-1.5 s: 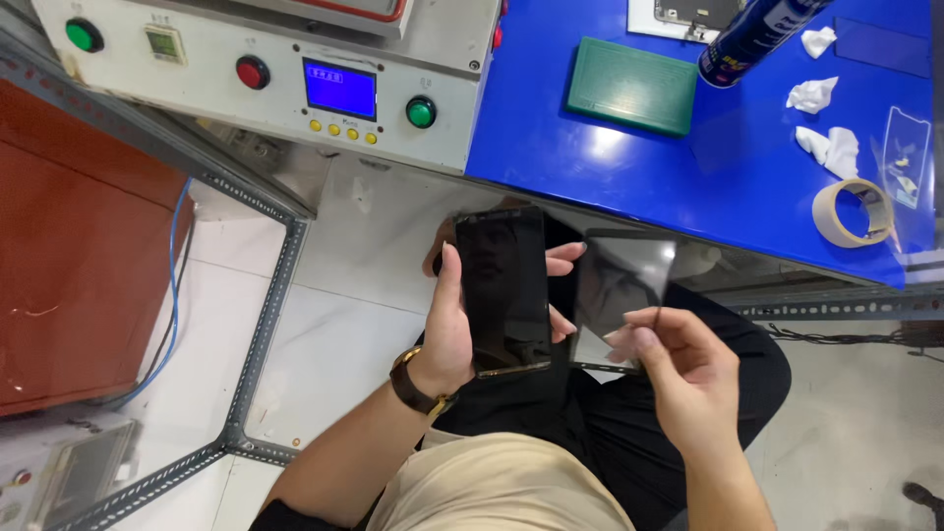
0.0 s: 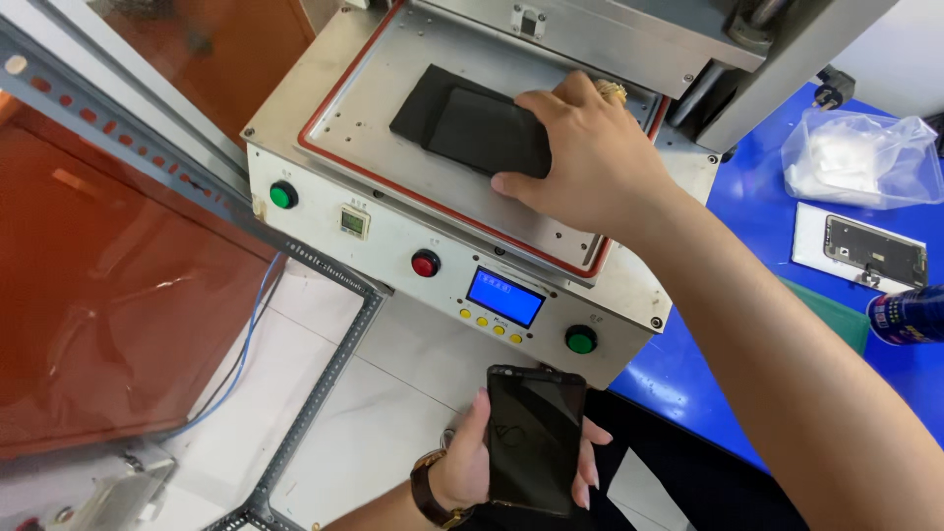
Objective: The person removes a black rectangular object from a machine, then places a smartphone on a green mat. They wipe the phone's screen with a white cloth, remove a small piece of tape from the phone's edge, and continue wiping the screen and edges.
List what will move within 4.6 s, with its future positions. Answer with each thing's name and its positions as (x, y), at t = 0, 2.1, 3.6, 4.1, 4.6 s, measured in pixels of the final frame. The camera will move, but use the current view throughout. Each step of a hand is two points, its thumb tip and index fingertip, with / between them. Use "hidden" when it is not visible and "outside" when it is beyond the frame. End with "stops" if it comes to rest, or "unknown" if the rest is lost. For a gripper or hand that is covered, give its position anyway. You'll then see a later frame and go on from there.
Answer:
black smartphone: (534, 440) (472, 394) hidden hidden (327, 426)
black-bordered glass panel: (501, 136) (780, 317) (765, 340) stops
small black rectangular pad: (460, 118) (460, 118) outside outside (622, 138)
large black rubber sheet: hidden hidden outside outside (464, 32)
left hand: (481, 395)/(606, 445) (424, 374)/(528, 414) unknown
right hand: (499, 192)/(519, 113) (754, 355)/(794, 319) outside unknown

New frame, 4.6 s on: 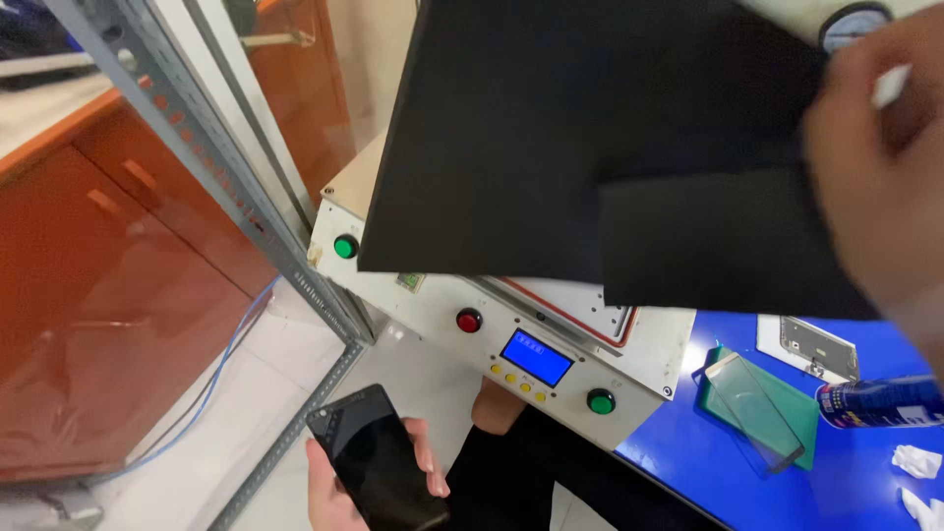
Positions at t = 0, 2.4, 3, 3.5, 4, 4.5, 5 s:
black smartphone: (378, 462) (328, 408) (351, 425) (341, 426) (366, 414) (502, 474) (455, 490)
large black rubber sheet: (575, 140) (574, 264) (545, 212) (533, 212) (526, 218) stops
left hand: (314, 441)/(424, 429) (260, 404)/(356, 384) (282, 424)/(384, 403) (271, 429)/(377, 406) (296, 405)/(395, 401) (453, 453)/(534, 489) (393, 488)/(483, 486)
right hand: (780, 119)/(786, 149) (604, 175)/(629, 89) (583, 316)/(523, 269) (535, 247)/(528, 191) (576, 331)/(555, 279) outside (625, 505)/(623, 477)

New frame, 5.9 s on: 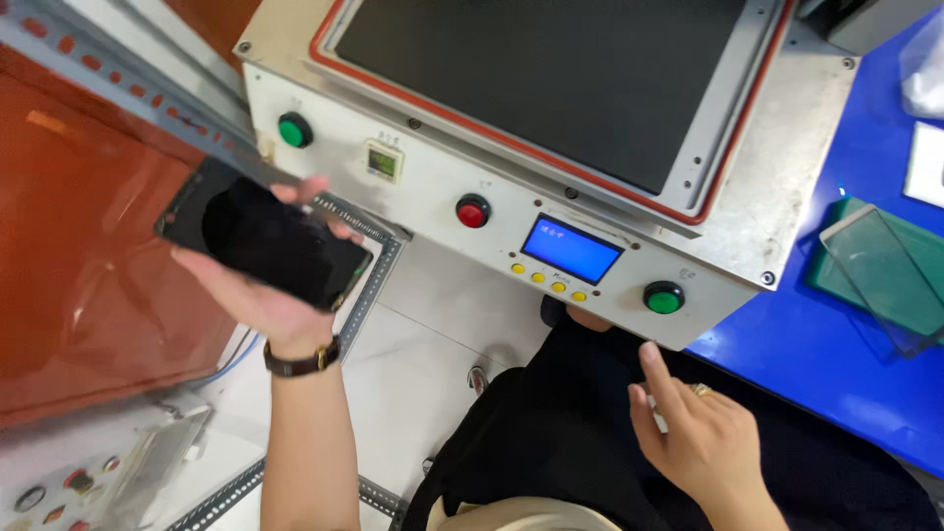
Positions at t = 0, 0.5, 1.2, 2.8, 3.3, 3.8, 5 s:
black smartphone: (263, 236) (492, 377) (648, 417) (480, 530) outside (449, 528) (449, 501)
large black rubber sheet: (538, 71) (538, 71) (538, 71) outside hidden hidden hidden
red-rimmed metal machine tray: (546, 81) (546, 81) (546, 81) (554, 8) outside outside hidden
left hand: (187, 266)/(284, 202) (410, 374)/(533, 380) (601, 395)/(680, 423) (398, 503)/outside (369, 509)/outside (374, 504)/(531, 530) (375, 477)/(530, 513)
right hand: (641, 394)/(647, 353) (836, 423)/(825, 401) (875, 334)/outside (562, 82)/outside unknown

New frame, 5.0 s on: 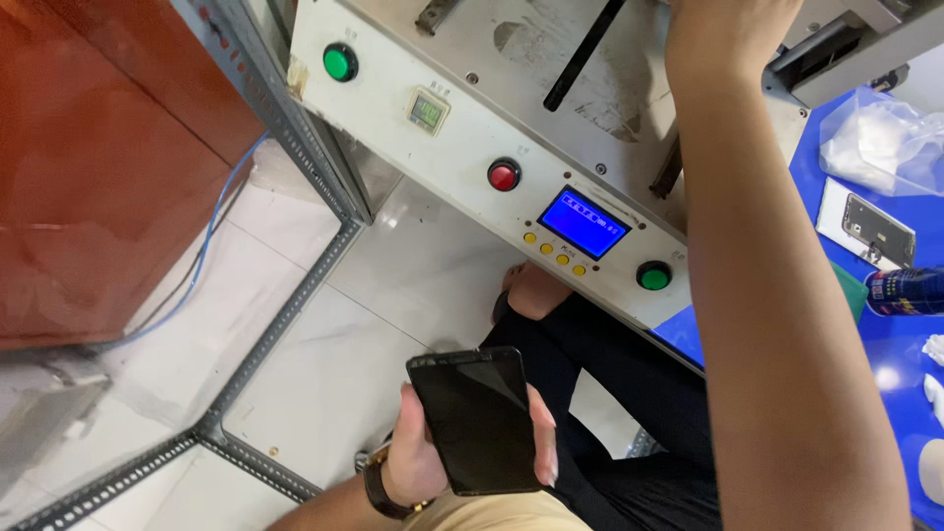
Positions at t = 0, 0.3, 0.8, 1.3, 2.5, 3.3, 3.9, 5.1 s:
black smartphone: (476, 422) (462, 387) (591, 372) (674, 367) (715, 395) (749, 383) (789, 344) (751, 409)
black-bordered glass panel: (821, 288) (821, 288) (821, 288) (819, 275) (779, 286) (800, 283) (790, 287) (872, 395)
left hand: (404, 396)/(550, 435) (394, 359)/(529, 398) (548, 333)/(625, 401) (645, 332)/(701, 396) (684, 356)/(744, 416) (725, 346)/(771, 406) (772, 308)/(801, 367) (731, 367)/(789, 411)
right hand: (713, 11)/outside (677, 305)/(687, 275) (797, 394)/(831, 372) (780, 322)/(840, 251) (776, 344)/(813, 268) (788, 331)/(833, 260) (820, 343)/(845, 312) (862, 450)/(871, 437)

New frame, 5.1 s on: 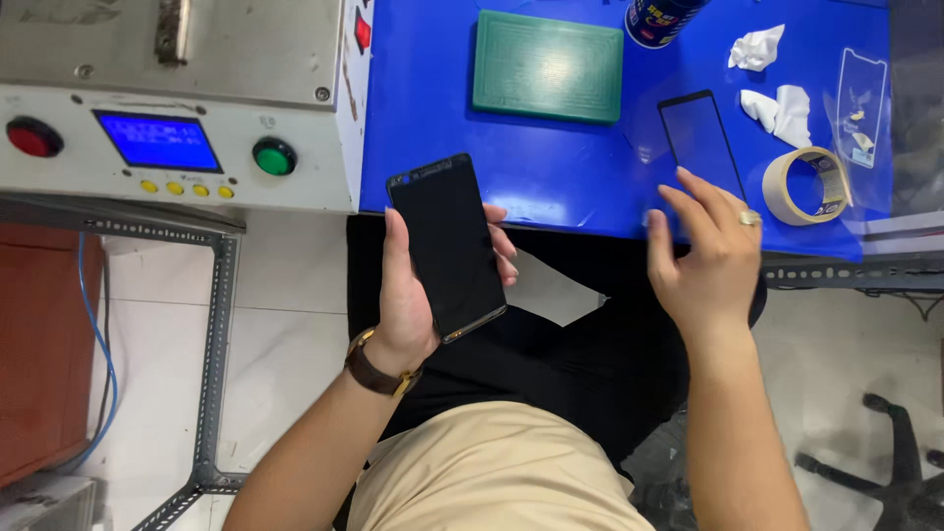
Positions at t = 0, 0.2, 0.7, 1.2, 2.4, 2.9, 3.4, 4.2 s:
black smartphone: (447, 248) (437, 287) (462, 285) (402, 310) (420, 233) (447, 185) (462, 93) (462, 97)
green rubber mat: (547, 66) (547, 66) (536, 67) (543, 63) (556, 159) (557, 160) (557, 160) (551, 155)
clear blue-edged plastic film: outside outside outside outside outside (497, 76) (488, 24) outside
left hand: (386, 218)/(505, 226) (374, 266)/(491, 259) (534, 337)/(447, 231) (314, 294)/(470, 271) (346, 217)/(484, 234) (381, 173)/(509, 193) (400, 90)/(515, 103) (401, 89)/(517, 103)
right hand: (660, 216)/(662, 199) (559, 144)/(567, 87) (538, 99)/(546, 17) (539, 90)/(545, 14) (551, 170)/(535, 104) (536, 98)/(545, 107) (538, 42)/(528, 23) (573, 226)/(564, 92)

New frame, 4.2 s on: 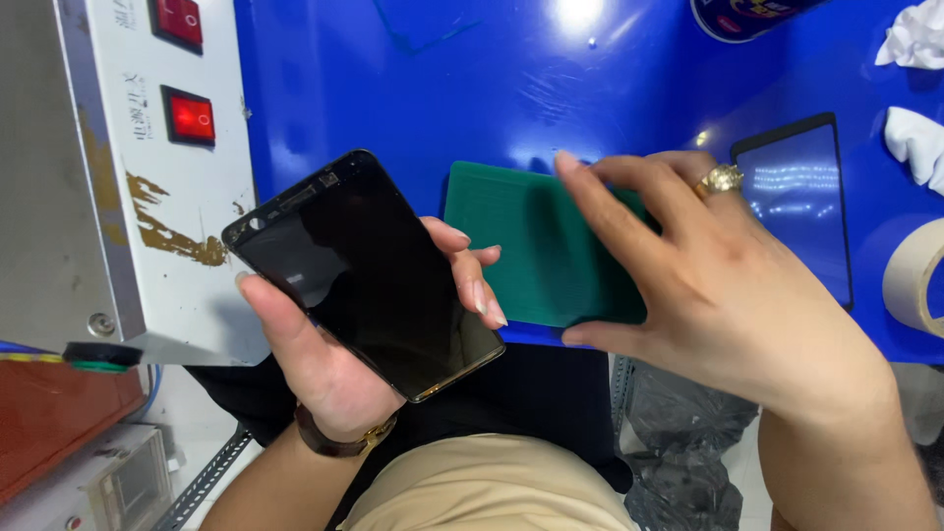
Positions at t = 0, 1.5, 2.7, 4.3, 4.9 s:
black smartphone: (364, 276) (522, 274) (539, 267) (533, 258) (548, 258)
white wiping cloth: (929, 150) (929, 150) outside (771, 281) (499, 263)
left hand: (245, 299)/(470, 253) (282, 411)/(320, 193) (508, 335)/(470, 222) (512, 335)/(379, 232) (521, 346)/(398, 198)
right hand: (578, 349)/(567, 171) (578, 329)/(609, 216) outside (748, 449)/(752, 339) (495, 272)/(484, 279)

